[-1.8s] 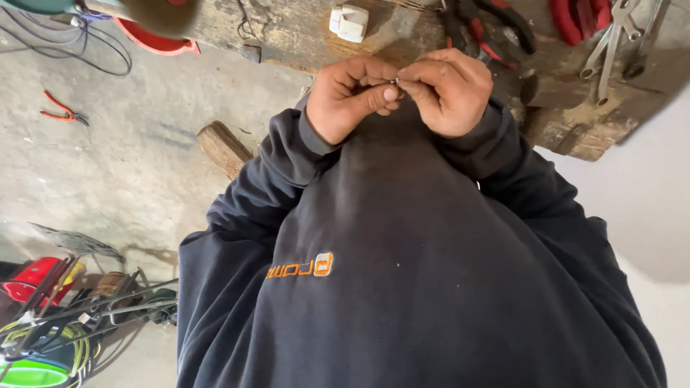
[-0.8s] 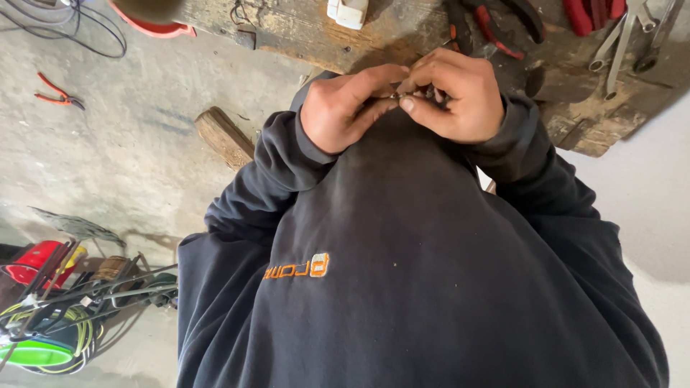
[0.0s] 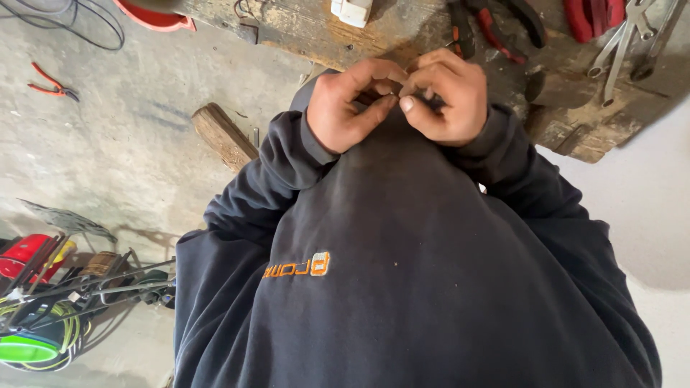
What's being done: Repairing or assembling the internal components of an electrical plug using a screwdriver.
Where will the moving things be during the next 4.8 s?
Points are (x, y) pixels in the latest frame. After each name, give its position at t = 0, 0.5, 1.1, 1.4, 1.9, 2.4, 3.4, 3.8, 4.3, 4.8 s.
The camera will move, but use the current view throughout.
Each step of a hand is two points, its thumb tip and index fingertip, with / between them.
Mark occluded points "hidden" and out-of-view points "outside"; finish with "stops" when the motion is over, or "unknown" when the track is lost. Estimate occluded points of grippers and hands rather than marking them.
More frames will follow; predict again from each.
white plug cover: (351, 11) (351, 11) (351, 11) (351, 11) (351, 11) (351, 11) (350, 15) (378, 64) (381, 52) (358, 47)
short wire with metal terminal: (391, 95) (397, 89) (397, 92) (395, 92) (393, 90) (399, 100) (431, 63) stops
left hand: (388, 101)/(396, 75) (387, 92)/(394, 58) (393, 95)/(402, 67) (398, 93)/(411, 75) (390, 91)/(391, 67) (389, 98)/(395, 82) (350, 32)/(343, 22) (351, 41)/(369, 48) (372, 76)/(363, 26) (362, 69)/(348, 21)
right hand: (402, 98)/(408, 89) (420, 80)/(427, 69) (405, 92)/(412, 82) (412, 86)/(414, 79) (466, 35)/(476, 20) (411, 101)/(420, 89) (451, 58)/(451, 51) (396, 102)/(415, 38) (387, 75)/(395, 38) (498, 97)/(512, 78)

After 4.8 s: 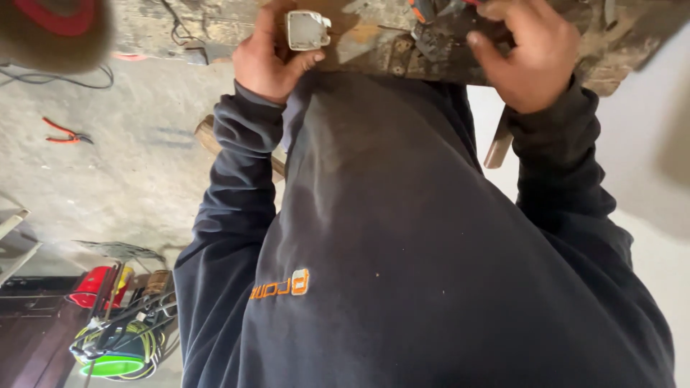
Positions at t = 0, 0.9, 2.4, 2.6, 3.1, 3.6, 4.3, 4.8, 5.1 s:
white plug cover: (307, 30) (330, 70) (324, 103) (327, 103) (326, 106) (325, 105) (345, 108) (341, 91) (336, 83)
grey plug base with pins: hidden (410, 64) (357, 95) (360, 95) (356, 99) (357, 98) (366, 122) (359, 108) (353, 103)
left hand: (321, 52)/(288, 4) (342, 92)/(322, 38) (355, 114)/(335, 66) (356, 115)/(336, 70) (352, 118)/(333, 72) (355, 115)/(333, 68) (357, 135)/(345, 94) (342, 118)/(332, 58) (333, 108)/(331, 56)
right hand: (476, 45)/(487, 19) (406, 80)/(403, 36) (360, 119)/(360, 71) (361, 120)/(360, 76) (358, 122)/(355, 75) (356, 112)/(344, 72) (382, 129)/(352, 80) (374, 111)/(353, 62) (366, 105)/(351, 60)

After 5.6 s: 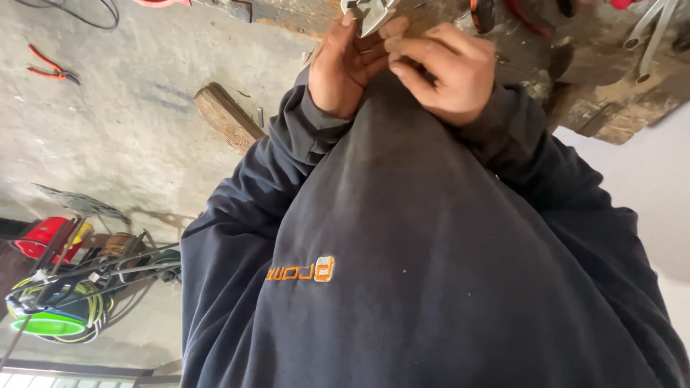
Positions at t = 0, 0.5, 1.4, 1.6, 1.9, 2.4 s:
white plug cover: (372, 14) (384, 18) (346, 48) (357, 70) (346, 60) hidden
grey plug base with pins: (364, 9) (383, 13) (362, 49) (375, 74) (408, 66) (506, 54)
left hand: (342, 19)/(376, 4) (359, 30)/(379, 6) (348, 66)/(345, 56) (369, 91)/(348, 81) (346, 61)/(338, 52) outside
right hand: (398, 65)/(398, 49) (384, 67)/(376, 59) (401, 57)/(407, 25) (377, 94)/(379, 56) (423, 71)/(427, 51) (520, 53)/(522, 30)

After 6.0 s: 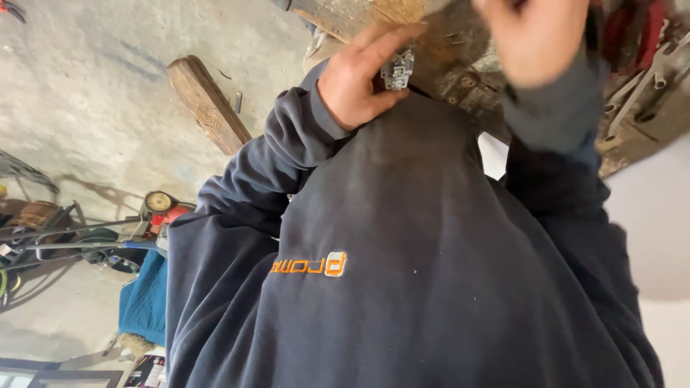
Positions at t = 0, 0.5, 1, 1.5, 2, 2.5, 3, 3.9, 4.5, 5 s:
grey plug base with pins: (398, 69) (404, 80) (404, 94) (407, 97) (413, 94) (414, 115) (420, 119) (416, 116) (386, 72) (380, 55)
left hand: (400, 92)/(415, 32) (415, 117)/(418, 47) (419, 129)/(415, 74) (425, 123)/(419, 76) (430, 112)/(426, 70) (426, 137)/(416, 104) (423, 133)/(430, 99) (422, 126)/(432, 100) (383, 83)/(383, 59) (377, 64)/(375, 43)
right hand: (481, 14)/(491, 8) (425, 93)/(423, 85) (424, 104)/(431, 95) (425, 111)/(426, 94) (430, 110)/(429, 91) (437, 125)/(428, 112) (442, 127)/(440, 116) (436, 117)/(436, 112) (506, 62)/(507, 53) unknown

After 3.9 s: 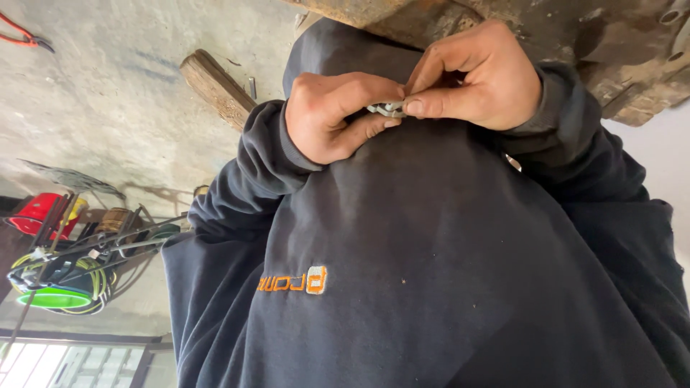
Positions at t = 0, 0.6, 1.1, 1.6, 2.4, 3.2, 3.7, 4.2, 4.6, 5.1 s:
grey plug base with pins: (386, 109) (345, 61) (333, 43) (336, 33) (324, 45) (348, 50) (361, 49) (360, 72) (352, 77) (354, 80)
left hand: (395, 120)/(397, 91) (346, 74)/(338, 47) (333, 55)/(324, 29) (333, 41)/(321, 14) (331, 59)/(312, 29) (356, 55)/(336, 73) (365, 59)/(350, 72) (366, 83)/(340, 80) (355, 92)/(333, 83) (356, 91)/(336, 81)
right hand: (412, 103)/(412, 95) (501, 3)/outside unknown

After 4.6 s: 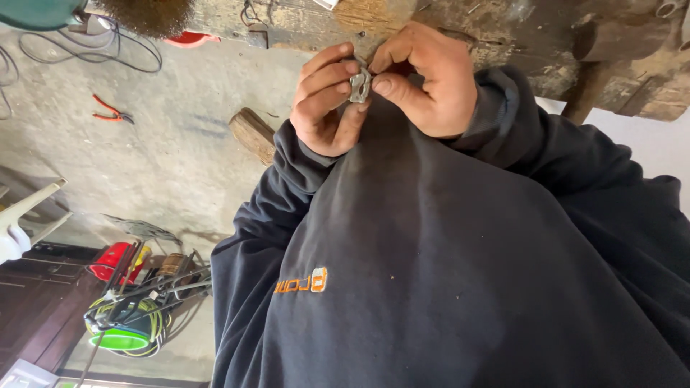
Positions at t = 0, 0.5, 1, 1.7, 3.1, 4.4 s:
grey plug base with pins: (359, 83) (362, 87) (353, 91) (357, 118) (356, 156) (351, 153)
left hand: (365, 97)/(343, 88) (366, 96)/(346, 88) (366, 97)/(339, 102) (353, 133)/(348, 101) (359, 169)/(344, 150) (356, 167)/(342, 143)
right hand: (373, 84)/(384, 74) (377, 65)/(381, 76) (370, 78)/(368, 79) (378, 119)/(378, 107) (371, 147)/(381, 140) (367, 149)/(366, 139)

